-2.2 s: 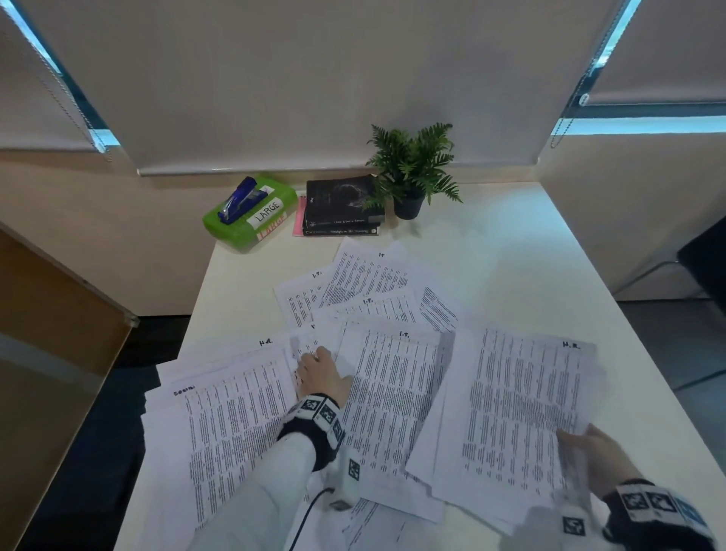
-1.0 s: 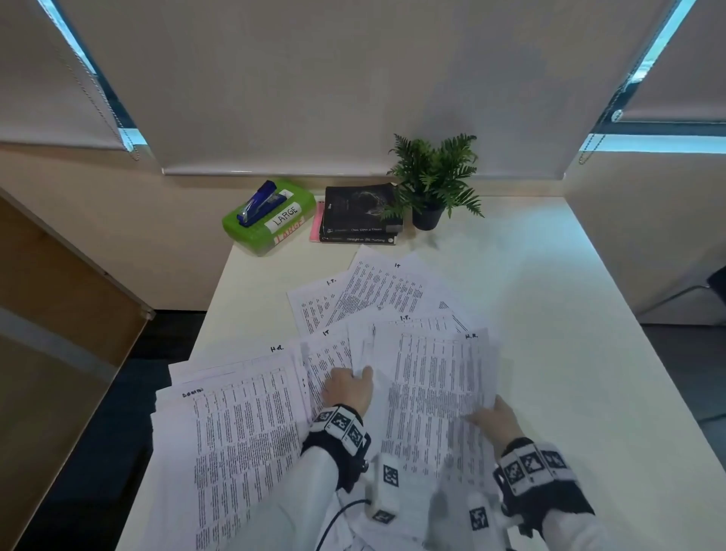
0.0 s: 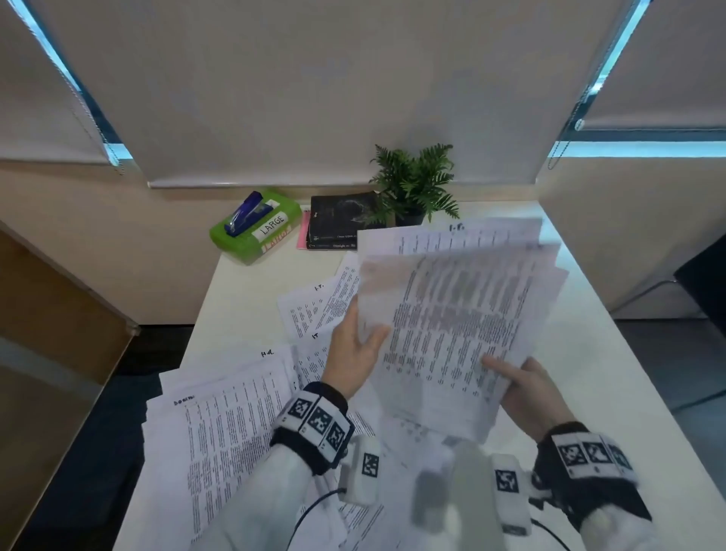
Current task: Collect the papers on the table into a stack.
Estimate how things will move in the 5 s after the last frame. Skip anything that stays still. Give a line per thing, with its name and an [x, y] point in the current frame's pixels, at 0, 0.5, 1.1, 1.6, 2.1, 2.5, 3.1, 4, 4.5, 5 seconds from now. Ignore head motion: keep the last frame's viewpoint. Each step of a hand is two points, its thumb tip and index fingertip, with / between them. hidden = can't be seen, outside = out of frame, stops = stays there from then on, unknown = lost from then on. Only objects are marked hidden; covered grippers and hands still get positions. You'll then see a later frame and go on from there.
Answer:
printed sheets marked H.R.: [451, 324] [321, 322] [235, 453] [226, 472] [204, 463] [213, 428] [213, 428] [213, 428] hidden hidden
printed sheets marked IT: [314, 361] [314, 361] [314, 361] [314, 361] [334, 400] [378, 387] [400, 333] [404, 304] [247, 378] [220, 508]
printed sheets marked Admin: hidden hidden hidden hidden [346, 495] [346, 495] [346, 495] [346, 495] [376, 443] [374, 465]
left hand: [390, 324]/[380, 292] [265, 350]/[249, 316] [160, 483]/[158, 457] [150, 482]/[161, 461] [290, 367]/[282, 339] [344, 361]/[334, 326] [326, 298]/[315, 292] [379, 315]/[367, 290] [213, 398]/[205, 373] [193, 490]/[142, 466]
right hand: [480, 356]/[476, 342] [394, 359]/[405, 330] [305, 402]/[309, 397] [278, 369]/[278, 368] [368, 402]/[402, 366] [419, 374]/[423, 369] [446, 337]/[447, 332] [443, 329]/[448, 334] [398, 387]/[404, 371] [425, 391]/[416, 388]

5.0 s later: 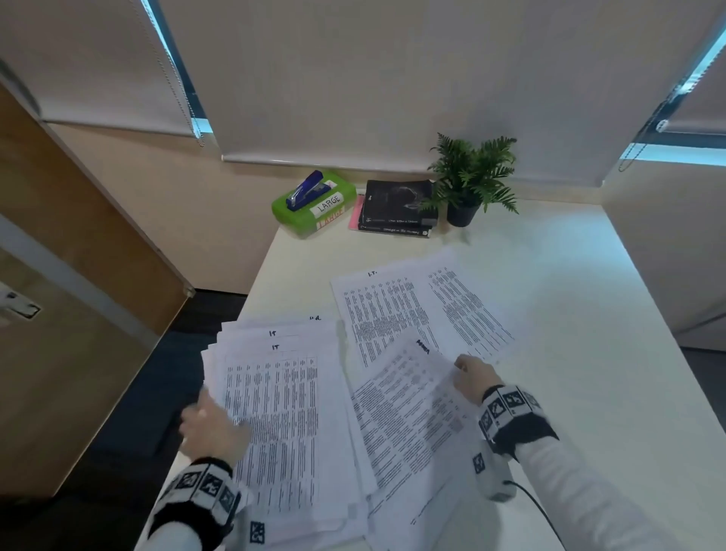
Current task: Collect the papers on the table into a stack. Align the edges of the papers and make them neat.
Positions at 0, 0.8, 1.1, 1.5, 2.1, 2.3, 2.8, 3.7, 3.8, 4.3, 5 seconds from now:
stack of printed papers: [284, 437] [284, 437] [284, 437] [284, 437] [284, 437] [284, 437] [284, 437] [263, 425] [268, 427] [354, 406] [418, 370]
printed sheets marked Admin: [411, 426] [342, 303] [281, 408] [289, 412] [274, 402] [274, 402] [274, 402] hidden hidden hidden hidden
printed sheets marked I.T.: [380, 312] [383, 320] [385, 323] [441, 300] [524, 315] [478, 335] [449, 347] [287, 420] [291, 420] hidden hidden
single printed sheet: [467, 309] [467, 309] [467, 309] [467, 309] [439, 298] [422, 339] hidden hidden hidden hidden hidden
left hand: [246, 423]/[205, 396] [290, 296]/[286, 280] [231, 397]/[225, 384] [273, 357]/[245, 332] [433, 347]/[429, 327] [409, 345]/[409, 345] [420, 345]/[400, 331] [226, 418]/[190, 438] [234, 417]/[201, 429] [328, 388]/[287, 394] [370, 351]/[361, 332]
right hand: [463, 374]/[453, 371] [484, 306]/[487, 305] [428, 349]/[468, 333] [486, 338]/[489, 330] [561, 363]/[570, 360] [524, 369]/[529, 365] [488, 387]/[509, 372] [348, 395]/[364, 381] [352, 395]/[367, 383] [412, 390]/[437, 390] [458, 366]/[455, 350]

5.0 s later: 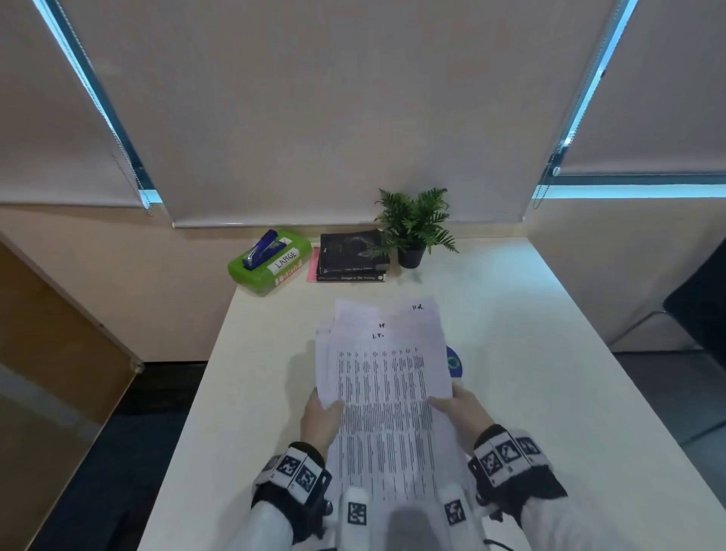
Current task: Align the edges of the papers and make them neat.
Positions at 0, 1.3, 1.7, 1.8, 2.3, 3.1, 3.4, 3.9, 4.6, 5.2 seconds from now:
stack of printed papers: [383, 409] [421, 316] [412, 346] [412, 348] [403, 360] [414, 398] [434, 442] [413, 363] [425, 362] [418, 385]
left hand: [341, 400]/[330, 382] [365, 321]/[352, 310] [366, 353]/[335, 335] [365, 357]/[347, 338] [368, 345]/[353, 329] [412, 338]/[401, 318] [336, 403]/[331, 392] [341, 371]/[338, 355] [359, 371]/[352, 354] [340, 386]/[342, 364]
right hand: [427, 401]/[422, 386] [454, 310]/[458, 295] [470, 307]/[498, 278] [474, 299]/[491, 260] [453, 298]/[447, 299] [471, 367]/[466, 352] [500, 424]/[493, 403] [481, 380]/[478, 363] [487, 381]/[489, 357] [485, 401]/[472, 370]

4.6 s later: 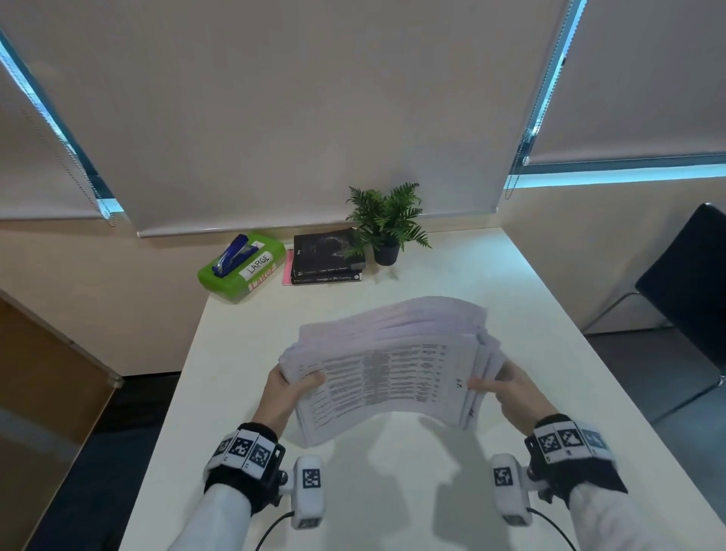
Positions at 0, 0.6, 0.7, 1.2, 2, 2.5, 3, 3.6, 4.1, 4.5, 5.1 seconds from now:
stack of printed papers: [388, 369] [381, 393] [381, 399] [378, 410] [364, 395] [366, 406] [363, 403] [361, 401] [351, 402] [356, 403] [369, 384]
left hand: [329, 379]/[324, 360] [309, 396]/[312, 372] [305, 398]/[311, 379] [320, 406]/[314, 377] [289, 400]/[298, 392] [294, 408]/[281, 378] [281, 393]/[277, 373] [283, 403]/[288, 380] [292, 396]/[290, 378] [304, 371]/[306, 359] [325, 361]/[316, 345]
right hand: [459, 380]/[461, 355] [458, 400]/[444, 369] [469, 402]/[456, 373] [452, 427]/[444, 391] [443, 372]/[434, 350] [437, 416]/[427, 371] [467, 417]/[461, 397] [454, 395]/[452, 392] [348, 398]/[330, 327] [376, 356]/[366, 355] [419, 372]/[418, 365]

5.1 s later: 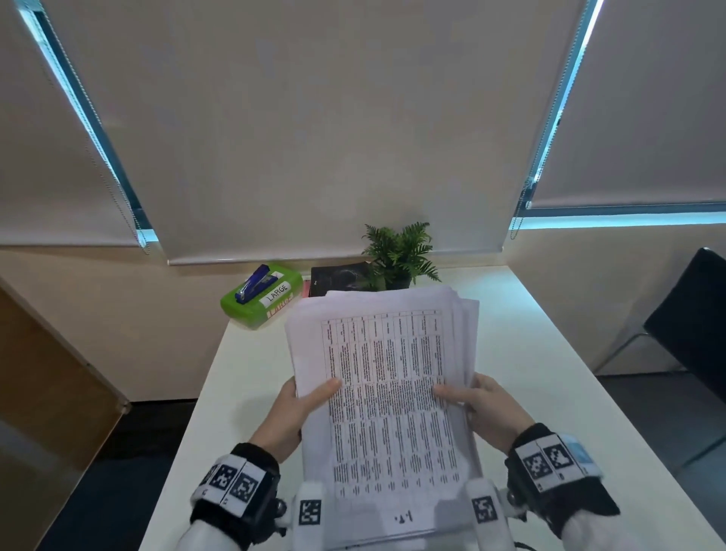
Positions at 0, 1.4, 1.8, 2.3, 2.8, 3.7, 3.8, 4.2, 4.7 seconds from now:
stack of printed papers: [386, 403] [378, 396] [375, 393] [381, 394] stops
left hand: [347, 378]/[336, 366] [345, 384]/[333, 370] [344, 382]/[333, 366] [338, 383]/[337, 380] [348, 394]/[323, 370] [353, 397]/[341, 376] [351, 396]/[339, 375] [353, 389]/[331, 363] [342, 344]/[346, 340]
right hand: [432, 392]/[431, 388] [426, 362]/[447, 313] [420, 359]/[413, 326] [419, 364]/[435, 337] [416, 384]/[433, 348] [427, 373]/[427, 339] [425, 374]/[422, 334] [423, 368]/[421, 328] [423, 364]/[418, 327]

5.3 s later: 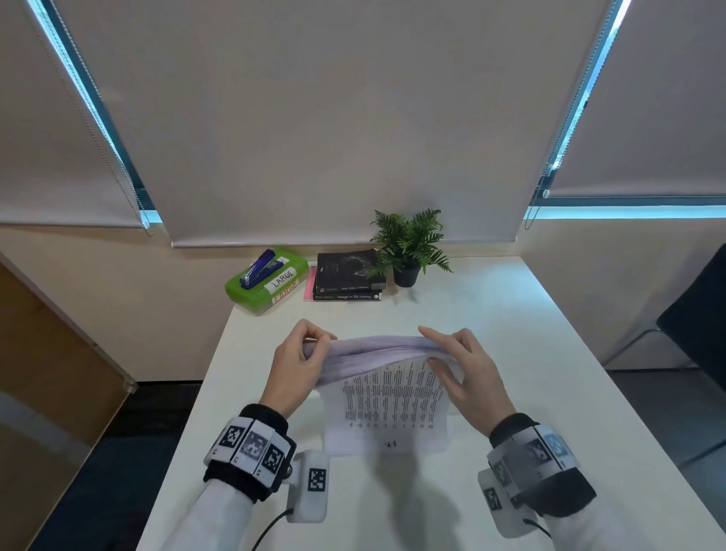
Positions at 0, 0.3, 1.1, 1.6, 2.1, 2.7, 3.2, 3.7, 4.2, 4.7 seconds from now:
stack of printed papers: [386, 392] [388, 409] [393, 416] [390, 396] [388, 397] [412, 398] [423, 416] [406, 419] [404, 415] [399, 409]
left hand: [327, 335]/[325, 343] [341, 365]/[327, 347] [354, 385]/[344, 370] [353, 398]/[335, 376] [360, 400]/[343, 380] [391, 381]/[395, 371] [334, 403]/[322, 389] [345, 418]/[336, 392] [349, 407]/[339, 391] [339, 374]/[328, 370]
right hand: [430, 360]/[420, 332] [430, 355]/[424, 348] [426, 381]/[426, 372] [425, 384]/[436, 359] [436, 367]/[435, 343] [430, 361]/[424, 353] [472, 409]/[471, 400] [466, 434]/[466, 396] [460, 421]/[465, 388] [459, 397]/[470, 354]

